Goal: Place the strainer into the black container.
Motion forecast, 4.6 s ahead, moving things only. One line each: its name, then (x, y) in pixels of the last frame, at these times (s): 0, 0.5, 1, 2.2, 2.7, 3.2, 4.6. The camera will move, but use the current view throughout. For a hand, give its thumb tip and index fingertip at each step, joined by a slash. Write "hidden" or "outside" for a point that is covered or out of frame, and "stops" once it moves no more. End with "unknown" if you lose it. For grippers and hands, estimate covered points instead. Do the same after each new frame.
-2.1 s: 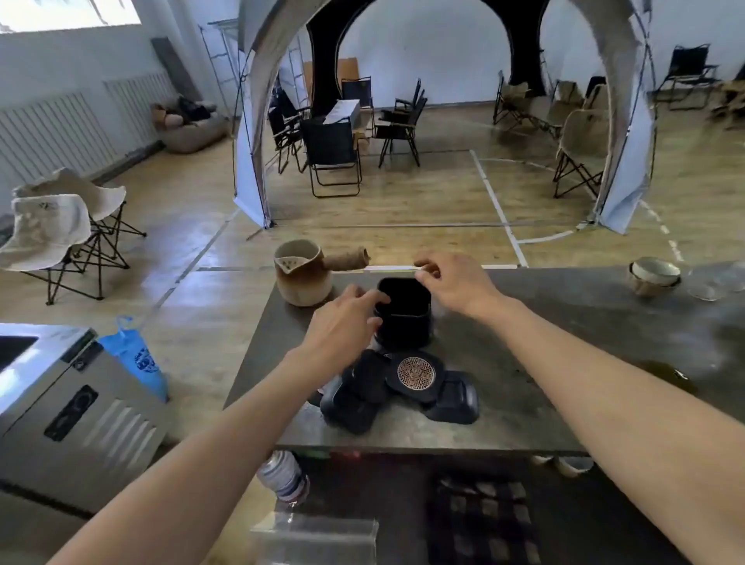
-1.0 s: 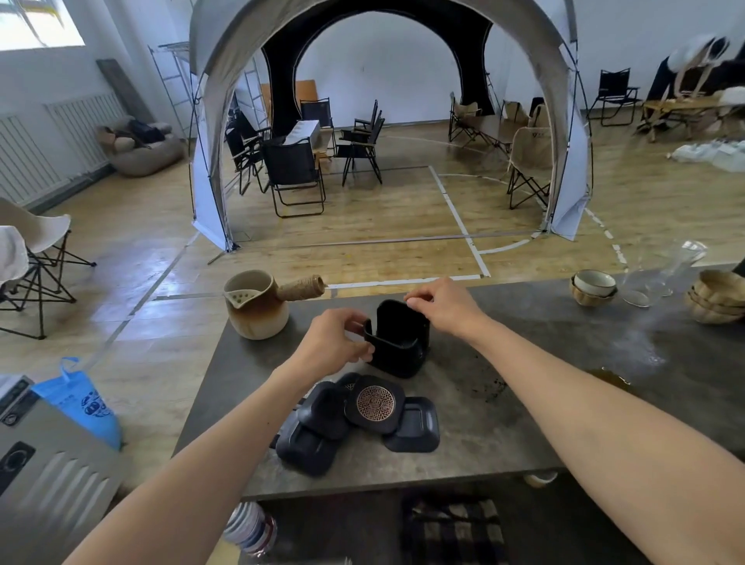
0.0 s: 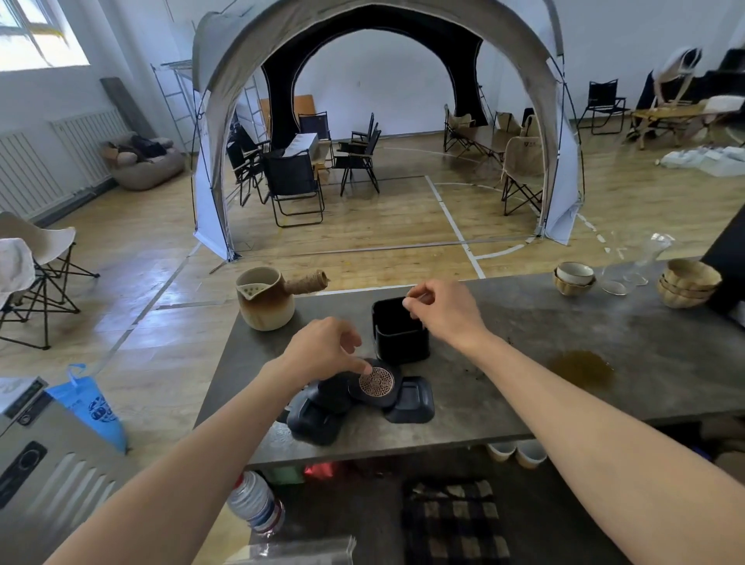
black square strainer with copper mesh: (376, 382) (376, 382) (381, 338) (401, 334) hidden hidden hidden
black square strainer with copper mesh: (410, 400) (410, 400) (410, 400) (410, 400) (410, 400) (412, 423) (402, 332)
left hand: (372, 370)/(359, 347) (365, 382)/(354, 372) (361, 328)/(355, 342) (382, 340)/(364, 338) (399, 416)/(389, 383) (411, 451)/(413, 408) (371, 332)/(357, 325)
right hand: (405, 299)/(406, 302) (401, 377)/(408, 383) (404, 325)/(404, 327) (414, 330)/(427, 328) (413, 399)/(416, 368) (419, 454)/(414, 419) (416, 334)/(432, 332)

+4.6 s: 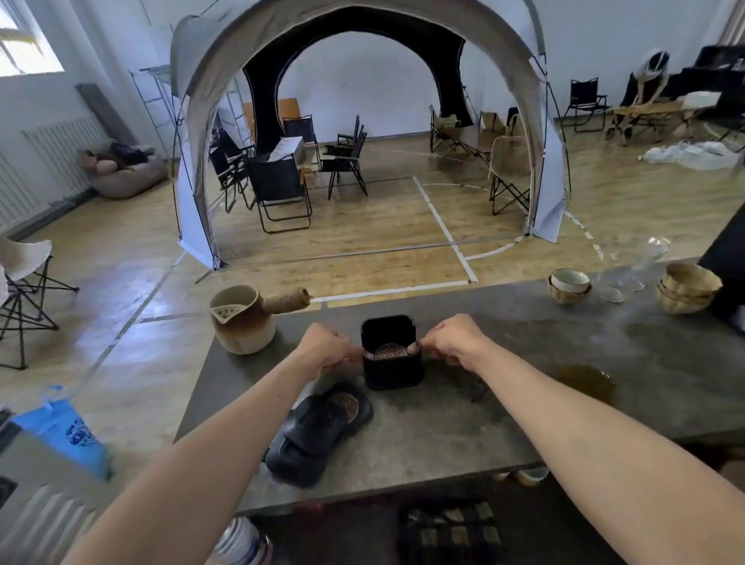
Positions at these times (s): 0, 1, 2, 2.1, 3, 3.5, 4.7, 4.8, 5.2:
black square strainer with copper mesh: (314, 423) (303, 429) (393, 325) (393, 334) (390, 353) (390, 353) hidden hidden hidden
black square strainer with copper mesh: (346, 407) (346, 407) (346, 407) (346, 407) (339, 406) (334, 369) (389, 349) stops
left hand: (357, 354)/(342, 349) (296, 457)/(304, 405) (372, 324)/(357, 330) (375, 334)/(355, 338) (331, 410)/(311, 404) (314, 362)/(317, 356) (370, 359)/(353, 354) (370, 360)/(350, 351) (307, 444)/(303, 412)
right hand: (405, 356)/(423, 352) (322, 444)/(312, 416) (411, 321)/(422, 325) (409, 328)/(423, 333) (357, 404)/(368, 396) (355, 367)/(359, 389) (414, 352)/(427, 345) (413, 352)/(425, 346) (324, 392)/(333, 382)

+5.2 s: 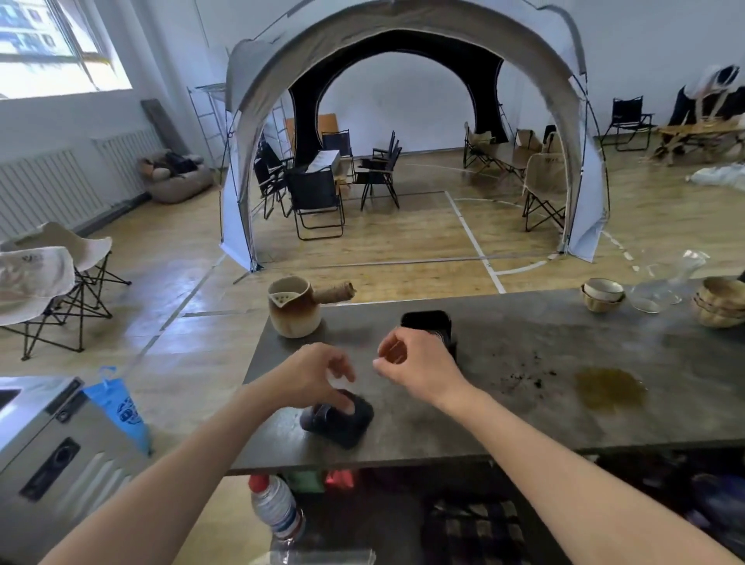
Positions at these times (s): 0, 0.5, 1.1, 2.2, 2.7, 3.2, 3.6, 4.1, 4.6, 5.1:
black square strainer with copper mesh: (346, 419) (343, 421) (419, 312) (427, 337) (427, 337) (427, 337) (427, 337) (427, 337) (427, 337) hidden
black square strainer with copper mesh: (314, 418) (314, 418) (314, 418) (314, 418) (323, 411) (320, 419) (323, 432) (318, 442) (403, 320) (430, 334)
left hand: (355, 410)/(352, 383) (327, 437)/(337, 416) (399, 315)/(404, 314) (380, 339)/(368, 343) (336, 433)/(310, 386) (333, 444)/(312, 387) (320, 460)/(325, 402) (304, 449)/(314, 436) (383, 322)/(383, 324) (410, 338)/(397, 337)
right hand: (373, 365)/(380, 358) (344, 406)/(351, 397) (439, 303)/(441, 292) (425, 296)/(434, 297) (328, 414)/(335, 377) (330, 405)/(337, 403) (343, 442)/(332, 415) (336, 451)/(332, 431) (424, 312)/(428, 330) (445, 330)/(464, 334)

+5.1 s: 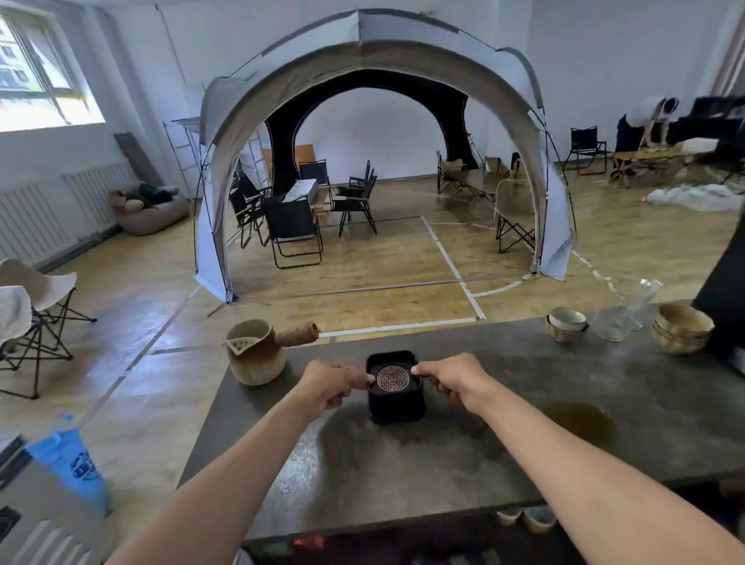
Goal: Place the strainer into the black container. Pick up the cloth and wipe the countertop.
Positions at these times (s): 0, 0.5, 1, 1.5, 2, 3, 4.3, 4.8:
black square container: (395, 390) (394, 388) (356, 367) stops
black square strainer with copper mesh: (393, 377) (392, 376) (356, 358) stops
brown checkered cloth: outside outside outside outside outside outside (627, 407) (517, 403)
left hand: (373, 383)/(360, 382) (384, 425)/(372, 365) (349, 400)/(342, 354) (387, 505)/(376, 491) outside outside (697, 432)/(669, 385) (548, 426)/(532, 381)
right hand: (409, 373)/(429, 376) (418, 421)/(415, 359) (368, 399)/(368, 350) (419, 478)/(416, 453) outside outside (675, 407)/(675, 374) (537, 403)/(537, 369)

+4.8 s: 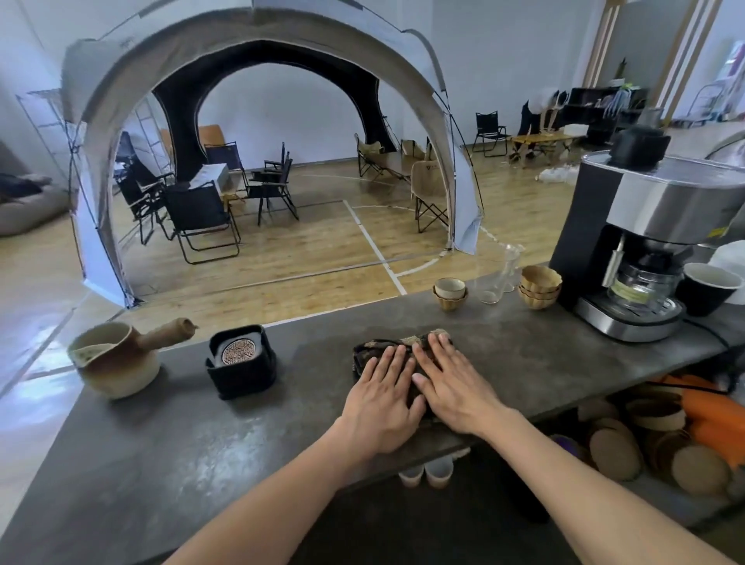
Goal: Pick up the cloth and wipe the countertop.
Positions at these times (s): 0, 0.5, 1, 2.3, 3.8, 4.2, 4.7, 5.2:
brown checkered cloth: (404, 373) (286, 421) (184, 488) (96, 514) (519, 360) (549, 354) (371, 365) (327, 401)
left hand: (423, 391)/(412, 350) (297, 445)/(290, 391) (191, 538)/(193, 458) (75, 483)/(87, 448) (524, 369)/(507, 335) (547, 358)/(533, 328) (366, 371)/(353, 339) (323, 417)/(310, 377)
right hand: (415, 371)/(417, 338) (299, 424)/(302, 384) (197, 525)/(202, 455) (132, 436)/(132, 424) (524, 363)/(513, 335) (558, 352)/(567, 327) (377, 360)/(383, 330) (334, 402)/(337, 368)

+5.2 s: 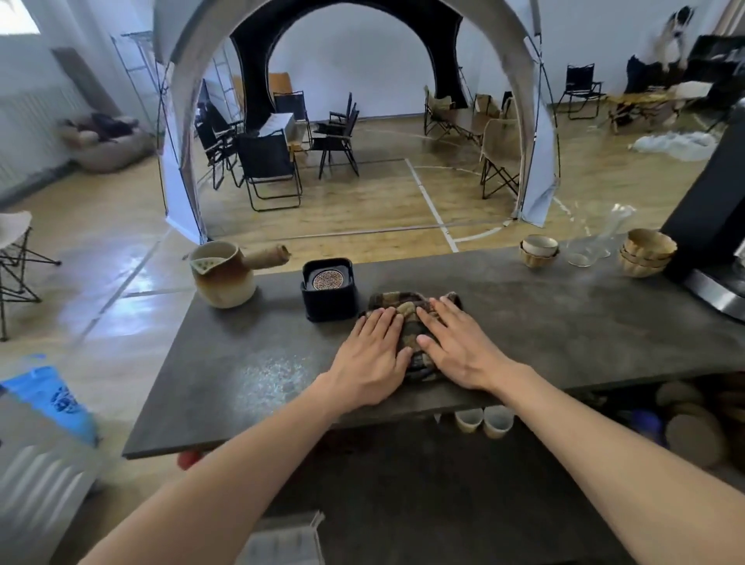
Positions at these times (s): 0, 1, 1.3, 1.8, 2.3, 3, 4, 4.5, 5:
brown checkered cloth: (412, 333) (291, 412) (457, 387) (578, 380) (572, 382) (444, 530) (413, 511) (502, 533) (467, 536)
left hand: (410, 345)/(397, 310) (280, 441)/(270, 381) (472, 415)/(438, 354) (585, 414)/(558, 347) (555, 377)/(504, 321) (409, 499)/(410, 482) (411, 519)/(398, 482) (510, 551)/(495, 504) (466, 549)/(456, 504)
right hand: (420, 335)/(421, 306) (298, 414)/(302, 368) (474, 396)/(462, 353) (607, 415)/(587, 347) (591, 376)/(605, 363) (477, 501)/(467, 475) (424, 512)/(424, 476) (518, 541)/(516, 501) (476, 526)/(476, 488)

